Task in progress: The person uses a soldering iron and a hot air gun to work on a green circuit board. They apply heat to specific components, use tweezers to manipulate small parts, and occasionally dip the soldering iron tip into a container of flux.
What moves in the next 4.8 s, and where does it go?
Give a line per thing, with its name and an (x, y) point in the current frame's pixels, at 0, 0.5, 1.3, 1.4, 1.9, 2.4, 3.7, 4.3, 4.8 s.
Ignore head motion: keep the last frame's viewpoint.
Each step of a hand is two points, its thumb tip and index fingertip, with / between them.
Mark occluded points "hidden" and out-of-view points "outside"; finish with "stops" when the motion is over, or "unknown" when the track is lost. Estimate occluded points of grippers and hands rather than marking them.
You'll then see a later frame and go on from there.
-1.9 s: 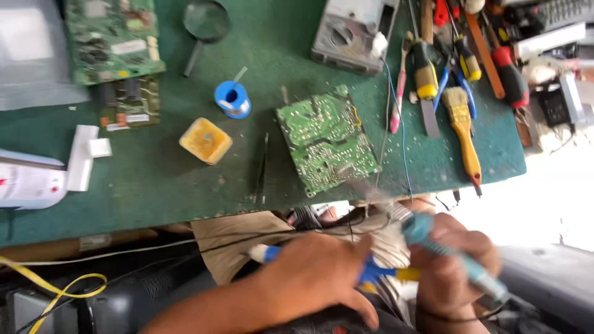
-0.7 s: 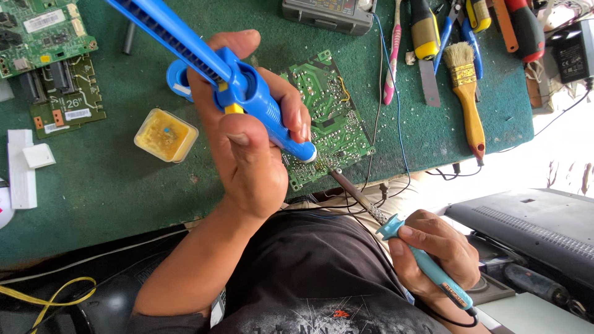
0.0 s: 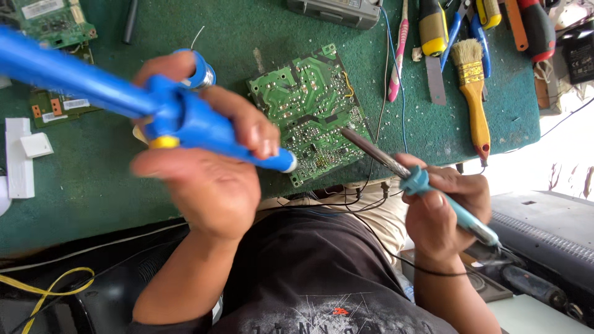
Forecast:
blue and yellow desoldering pump: (167, 113) (49, 168) (58, 164) (66, 150) (83, 131) (94, 125) (111, 141) (92, 148) (128, 151)
light blue soldering iron: (418, 182) (370, 216) (354, 200) (351, 200) (345, 204) (345, 204) (347, 204) stops
green circuit board with yellow wire: (311, 115) (297, 133) stops
left hand: (139, 174)/(192, 70) (5, 242)/(69, 109) (12, 231)/(84, 109) (21, 217)/(93, 97) (44, 183)/(109, 83) (70, 175)/(124, 76) (99, 198)/(139, 93) (91, 211)/(116, 95) (131, 209)/(152, 103)
right hand: (435, 195)/(436, 190) (386, 225)/(389, 219) (362, 210)/(372, 202) (360, 211)/(371, 202) (355, 216)/(360, 207) (354, 217)/(359, 208) (357, 214)/(363, 209) stops

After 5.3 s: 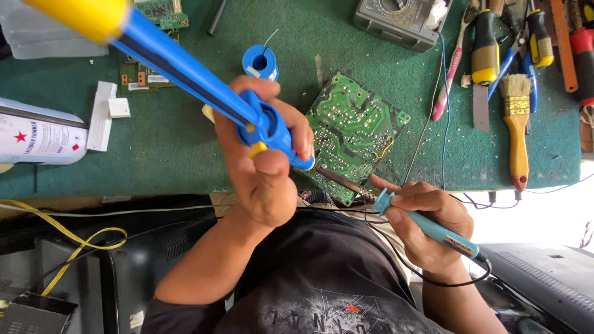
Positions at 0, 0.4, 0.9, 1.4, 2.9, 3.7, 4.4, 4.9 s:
blue and yellow desoldering pump: (258, 125) (146, 121) (357, 246) (259, 167) (269, 88) (350, 81) (378, 90) (393, 108)
light blue soldering iron: (385, 202) (498, 206) (404, 244) (394, 191) (436, 229) (434, 224) (431, 224) (439, 227)
left hand: (275, 158)/(271, 97) (156, 167)/(176, 92) (392, 304)/(363, 250) (281, 175)/(266, 157) (242, 109)/(283, 90) (335, 116)/(354, 54) (372, 134)/(379, 66) (407, 141)/(399, 87)
right hand: (391, 212)/(398, 211) (541, 241)/(528, 221) (447, 285)/(435, 255) (347, 222)/(381, 205) (449, 242)/(453, 237) (438, 234)/(444, 230) (438, 232)/(443, 230) (444, 236)/(447, 233)

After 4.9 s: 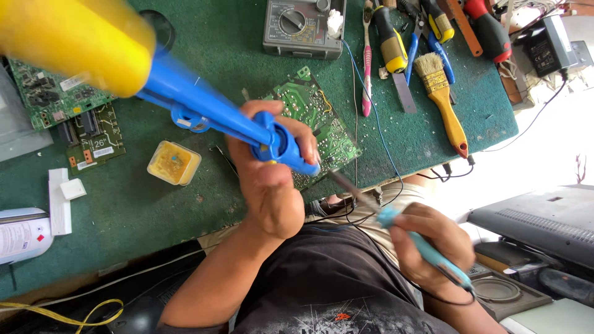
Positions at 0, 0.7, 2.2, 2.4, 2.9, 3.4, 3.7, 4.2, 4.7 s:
blue and yellow desoldering pump: (267, 139) (346, 248) (225, 138) (229, 136) (232, 134) (236, 133) (241, 132) (253, 134) (228, 142)
light blue soldering iron: (389, 217) (447, 217) (375, 219) (375, 217) (378, 216) (378, 216) (378, 216) (377, 217) (490, 193)
left hand: (274, 168)/(278, 115) (372, 302)/(343, 232) (221, 182)/(243, 107) (224, 180)/(247, 106) (231, 168)/(249, 104) (235, 173)/(255, 103) (239, 176)/(258, 104) (256, 172)/(269, 105) (240, 173)/(246, 125)
right hand: (395, 225)/(397, 221) (499, 249)/(475, 230) (380, 228)/(384, 222) (380, 226)/(384, 221) (383, 223)/(388, 218) (384, 220)/(389, 219) (383, 221)/(389, 220) (383, 222)/(389, 220) (536, 226)/(517, 206)

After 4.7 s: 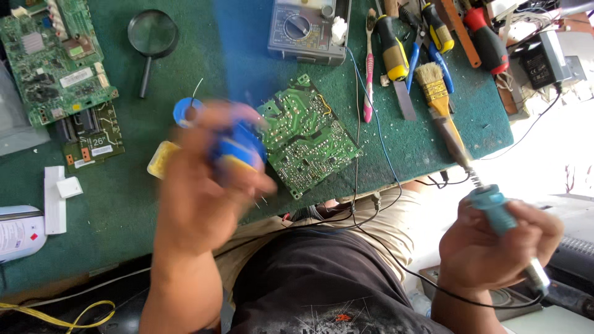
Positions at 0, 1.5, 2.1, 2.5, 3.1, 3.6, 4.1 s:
blue and yellow desoldering pump: (237, 144) (227, 135) (238, 132) (248, 130) (270, 135) (215, 126) (348, 249)
light blue soldering iron: (487, 199) (380, 215) (380, 215) (379, 215) (378, 216) (495, 201) (414, 219)
left hand: (249, 175)/(254, 126) (224, 178)/(246, 106) (239, 174)/(256, 103) (249, 173)/(266, 99) (284, 170)/(285, 107) (254, 175)/(237, 121) (384, 310)/(357, 237)
right hand: (532, 232)/(514, 213) (386, 221)/(393, 218) (386, 219)/(391, 217) (386, 218)/(389, 218) (384, 220)/(389, 218) (536, 236)/(520, 213) (457, 239)/(436, 224)

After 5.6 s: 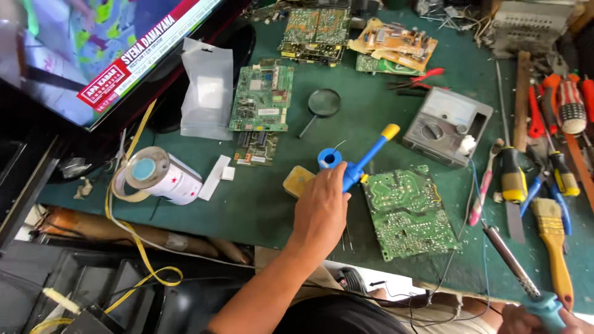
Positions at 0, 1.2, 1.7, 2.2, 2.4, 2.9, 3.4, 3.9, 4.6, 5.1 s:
blue and yellow desoldering pump: (353, 173) (337, 179) stops
light blue soldering iron: (544, 305) outside outside outside outside outside (465, 331) (460, 330) stops
left hand: (349, 193)/(345, 165) (505, 252)/(557, 257) (487, 254)/(539, 260) (453, 218)/(436, 218) (400, 218)/(387, 216) (405, 249)/(381, 209) stops
right hand: (570, 305)/(533, 323) outside outside outside outside outside outside outside stops

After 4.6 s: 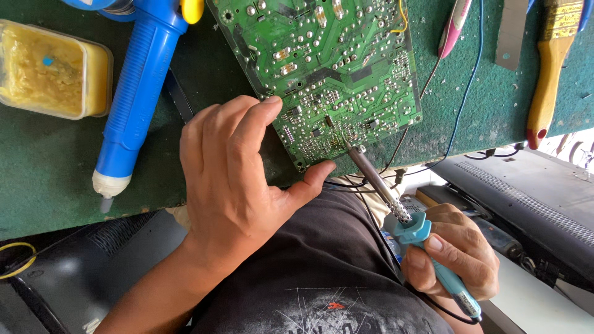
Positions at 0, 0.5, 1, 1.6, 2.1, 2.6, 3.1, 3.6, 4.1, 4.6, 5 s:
light blue soldering iron: (413, 229) (414, 228) (415, 227) (411, 225) (411, 227) (514, 248) (461, 247) (425, 232) (481, 176) (461, 199) (429, 215)
green circuit board with yellow wire: (316, 62) (316, 62) (316, 62) (316, 62) (316, 62) (316, 62) (316, 62) (327, 67) (329, 54) (332, 81) (332, 81)
left hand: (332, 157)/(271, 107) (333, 157)/(272, 107) (333, 156)/(272, 108) (333, 157)/(272, 107) (334, 158)/(272, 108) (330, 158)/(271, 108) (330, 162)/(272, 112) (323, 154)/(273, 111) (308, 161)/(265, 108) (145, 157)/(114, 127) (151, 105)/(101, 70)
right hand: (420, 255)/(430, 242) (421, 255)/(432, 243) (423, 252)/(432, 239) (418, 251)/(430, 238) (420, 251)/(430, 238) (539, 290)/(548, 282) (473, 276)/(497, 262) (442, 257)/(449, 241) (512, 206)/(515, 197) (486, 221)/(491, 213) (457, 238)/(455, 219)

